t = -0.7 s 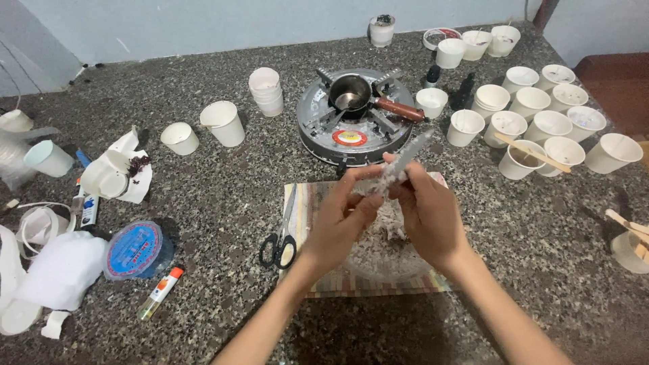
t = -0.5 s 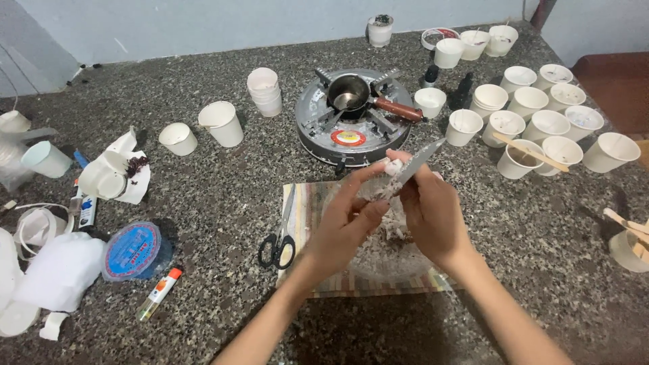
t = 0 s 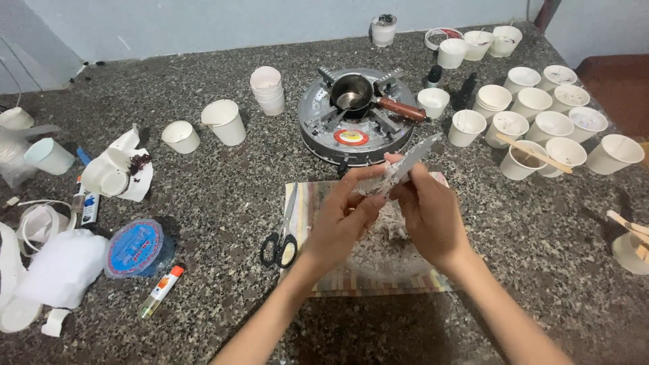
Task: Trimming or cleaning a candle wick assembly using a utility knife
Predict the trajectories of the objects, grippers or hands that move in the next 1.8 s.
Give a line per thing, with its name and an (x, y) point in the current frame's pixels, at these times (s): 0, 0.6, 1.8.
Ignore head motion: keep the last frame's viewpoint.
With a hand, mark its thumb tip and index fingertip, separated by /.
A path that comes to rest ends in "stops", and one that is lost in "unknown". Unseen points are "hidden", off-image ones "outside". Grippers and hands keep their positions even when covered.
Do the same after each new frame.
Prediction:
right hand: (399, 184)/(390, 161) (402, 182)/(392, 161) (396, 181)/(392, 181)

